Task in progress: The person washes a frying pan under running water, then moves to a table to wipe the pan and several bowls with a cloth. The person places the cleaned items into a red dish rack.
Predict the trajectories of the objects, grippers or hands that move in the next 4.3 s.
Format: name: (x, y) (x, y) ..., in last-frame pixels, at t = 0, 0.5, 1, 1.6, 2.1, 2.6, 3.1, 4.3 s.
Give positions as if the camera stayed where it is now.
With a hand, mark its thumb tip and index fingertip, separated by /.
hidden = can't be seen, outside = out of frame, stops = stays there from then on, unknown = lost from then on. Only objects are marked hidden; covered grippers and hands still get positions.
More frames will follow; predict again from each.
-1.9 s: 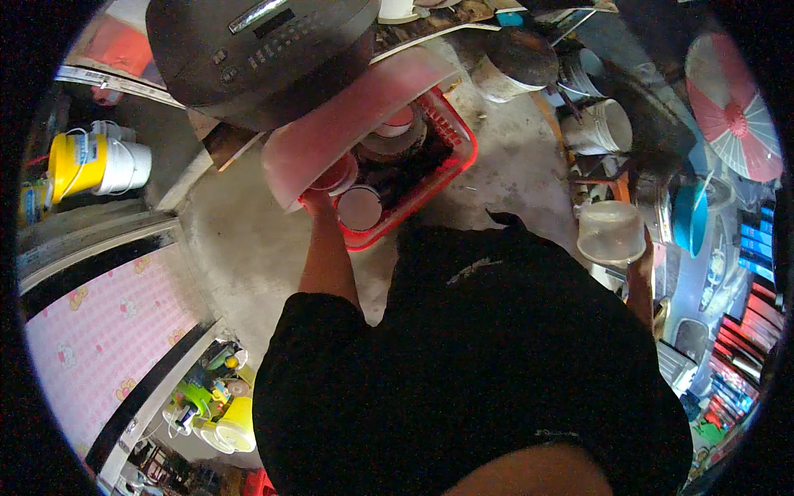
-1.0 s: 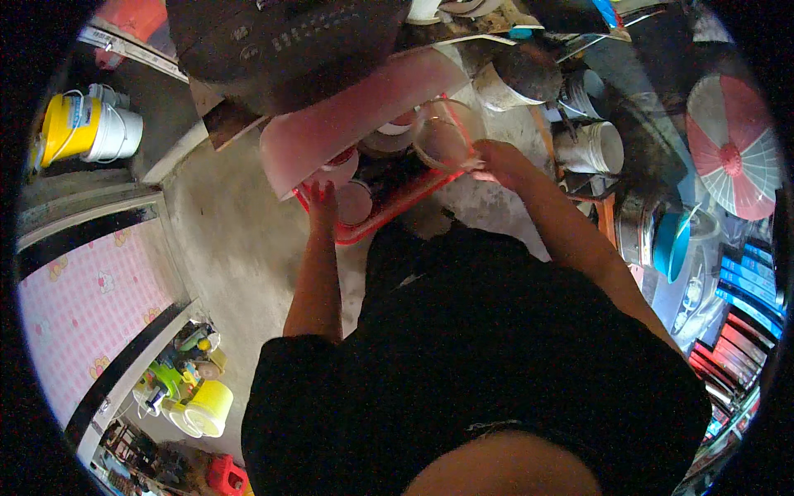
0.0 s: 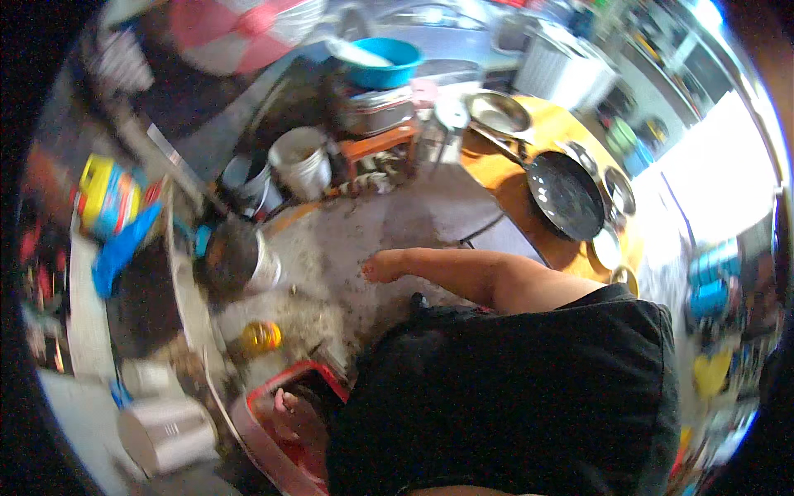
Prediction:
large stainless steel basin: (499, 114) (499, 114) (499, 114) (496, 119) (495, 116) (511, 101) (494, 119) (598, 218)
steel pot with two black handles: hidden hidden (497, 121) (495, 120) (494, 117) (510, 102) (495, 116) (489, 118)
left hand: (286, 396)/(275, 391) (344, 226)/(334, 220) (430, 131)/(425, 133) (468, 122)/(464, 127) (463, 118)/(461, 122) (471, 106)/(471, 107) (462, 117)/(460, 122) (456, 120)/(456, 121)
right hand: (378, 279)/(375, 276) (510, 188)/(505, 184) (554, 202)/(552, 200) (559, 216)/(556, 216) (562, 221)/(559, 220) (538, 149)/(541, 155) (507, 152)/(508, 154) (622, 220)/(636, 222)

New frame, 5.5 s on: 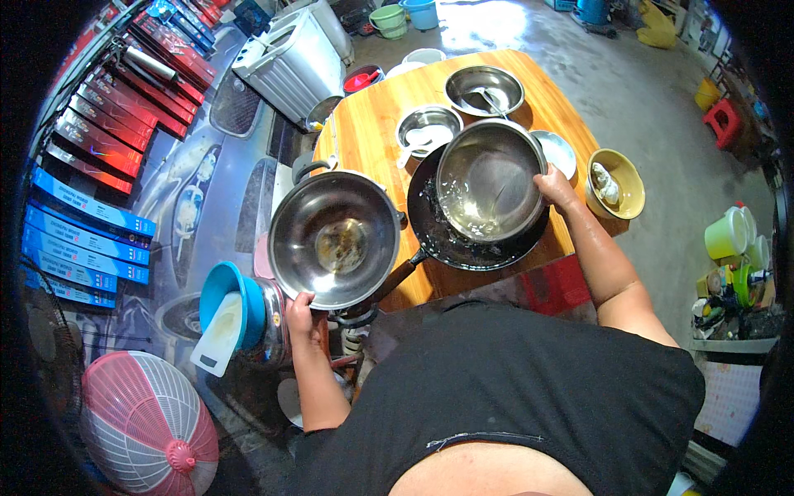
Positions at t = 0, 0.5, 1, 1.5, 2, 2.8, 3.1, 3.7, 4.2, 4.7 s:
large stainless steel basin: (491, 180) (508, 146) (516, 139) (554, 149) (582, 166) (575, 175) (530, 166) (425, 184) (336, 244) (351, 241)
steel pot with two black handles: (334, 239) (404, 207) (444, 195) (465, 222) (459, 197) (459, 145) (444, 175) (430, 199) (338, 248) (352, 245)
left hand: (311, 295)/(310, 285) (349, 211)/(343, 184) (409, 175)/(407, 176) (436, 218)/(439, 222) (421, 213)/(423, 211) (412, 159)/(409, 134) (408, 191)/(408, 183) (378, 226)/(383, 230) (313, 287)/(317, 282) (334, 278)/(334, 273)
right hand: (537, 180)/(532, 168) (559, 158)/(564, 135) (583, 176)/(591, 155) (606, 203)/(616, 186) (627, 222)/(638, 208) (625, 222)/(636, 210) (593, 198)/(601, 180) (485, 204)/(489, 178) (462, 206)/(461, 188) (618, 221)/(620, 226)

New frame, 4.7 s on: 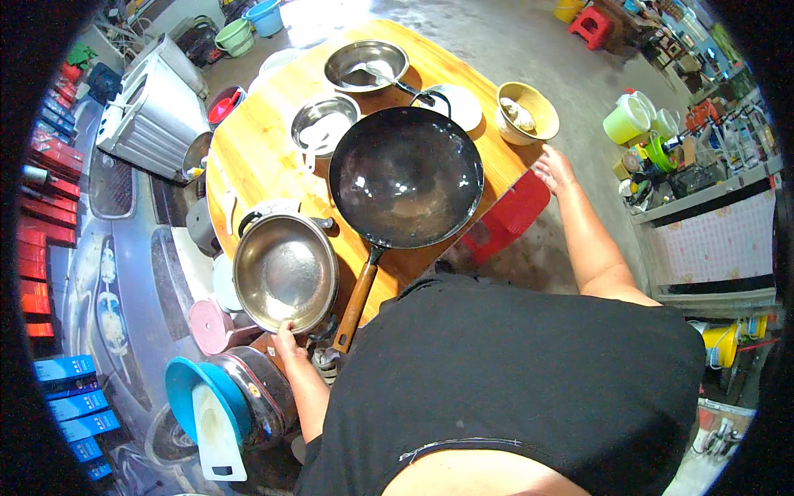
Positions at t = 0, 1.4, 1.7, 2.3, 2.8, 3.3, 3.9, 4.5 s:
steel pot with two black handles: (287, 277) (297, 259) stops
yellow bowl: (526, 114) (401, 194) (411, 174) (399, 176) (401, 154) (373, 146) (351, 165) (309, 199)
cream dimpled bowl: hidden (519, 120) (519, 120) (519, 120) (519, 120) (519, 120) (514, 124) (465, 112)
white dishcloth: (517, 114) (415, 194) (399, 198) (371, 199) (398, 207) (405, 209) (413, 211) (413, 211)
left hand: (288, 319)/(285, 314) (416, 205)/(394, 177) (405, 208)/(385, 196) (382, 194)/(365, 192) (393, 184)/(395, 199) (364, 160)/(356, 158) (333, 185)/(336, 192) (314, 241)/(315, 230)
right hand: (543, 143)/(543, 147) (434, 169)/(440, 171) (443, 155)/(450, 158) (434, 174)/(429, 178) (435, 157)/(433, 161) (434, 151)/(426, 142) (520, 139)/(518, 146) (495, 124)/(485, 111)

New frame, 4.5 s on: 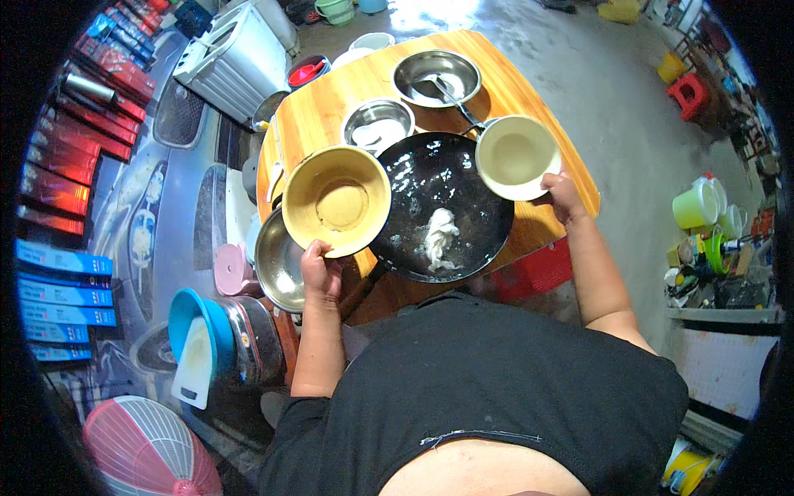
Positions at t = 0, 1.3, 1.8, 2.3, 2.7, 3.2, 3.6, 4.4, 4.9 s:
yellow bowl: (336, 201) (271, 261) (338, 229) (367, 269) (373, 400) (452, 479) (525, 469) (543, 447) (543, 466)
cream dimpled bowl: (517, 157) (443, 155) (434, 146) (378, 232) (371, 356) (418, 454) (506, 473) (541, 458) hidden
left hand: (325, 242)/(331, 232) (269, 301)/(272, 288) (335, 274)/(314, 257) (363, 307)/(335, 286) (396, 427)/(367, 419) (474, 489)/(458, 486) (543, 473)/(540, 468) (565, 465)/(572, 459) (552, 481)/(564, 470)
right hand: (541, 180)/(538, 162) (464, 160)/(467, 139) (457, 129)/(453, 102) (397, 224)/(375, 210) (379, 353)/(344, 355) (422, 458)/(412, 461) (497, 479)/(490, 482) (519, 460)/(516, 452) (523, 478)/(529, 466)

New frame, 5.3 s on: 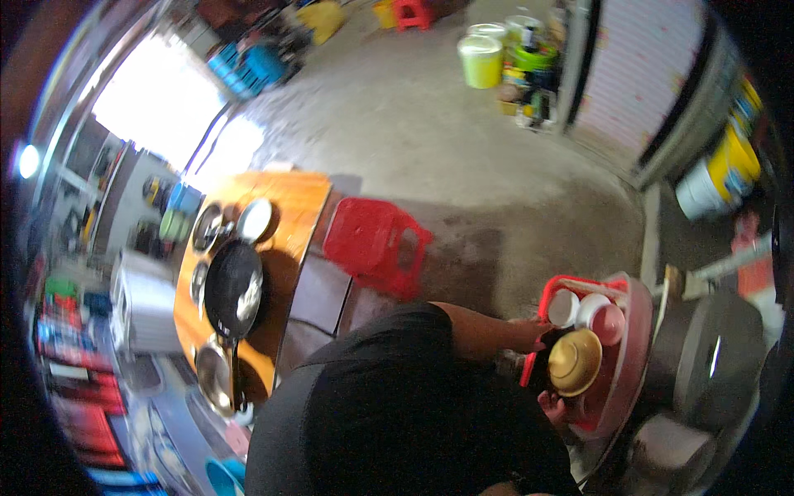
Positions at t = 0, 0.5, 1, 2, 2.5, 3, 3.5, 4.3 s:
pale blue shallow dish: (256, 219) (256, 219) (256, 219) (224, 228) (258, 283) (258, 278) (208, 267) (273, 202)
white plastic serving spoons: (205, 293) (205, 293) (205, 293) (205, 293) (205, 293) (205, 293) (213, 286) (251, 283)
left hand: (539, 349)/(550, 326) (330, 294)/(325, 278) (243, 342)/(232, 337) (220, 341)/(208, 340) (228, 365)/(218, 363) (187, 332)/(186, 330) (214, 291)/(216, 292) (260, 298)/(260, 298)
right hand: (564, 395)/(554, 387) (457, 268)/(457, 271) (286, 221)/(296, 224) (238, 201)/(240, 203) (259, 260)/(256, 257) (265, 259)/(274, 258) (222, 249)/(224, 238) (299, 181)/(302, 179)

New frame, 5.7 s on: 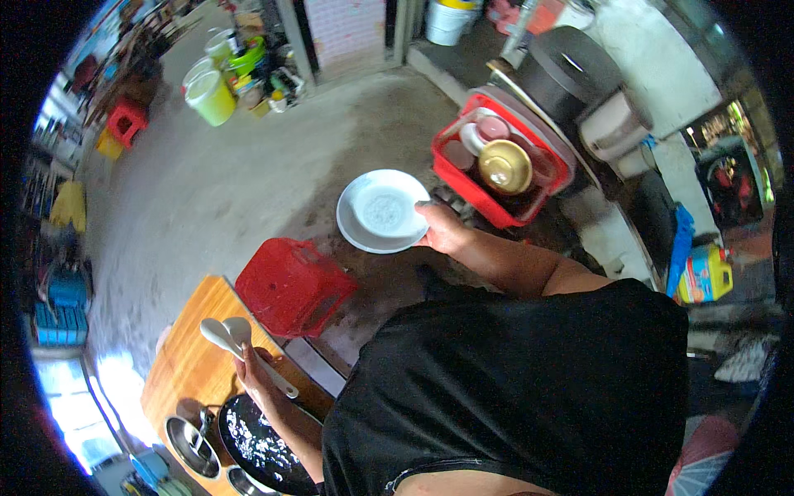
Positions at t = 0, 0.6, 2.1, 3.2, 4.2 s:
pale blue shallow dish: (383, 211) (525, 144) (524, 140) hidden hidden
white plastic serving spoons: (236, 342) (353, 199) (467, 154) hidden hidden
small stainless steel bowl: (248, 481) (248, 481) (248, 481) (253, 480) (248, 464)
left hand: (243, 346)/(249, 344) (350, 230)/(351, 228) (445, 198)/(437, 188) (272, 480)/(274, 474) (265, 473)/(249, 478)
right hand: (417, 203)/(406, 203) (536, 153)/(529, 150) (513, 207)/(505, 210) (304, 285)/(302, 286) (320, 299)/(316, 298)

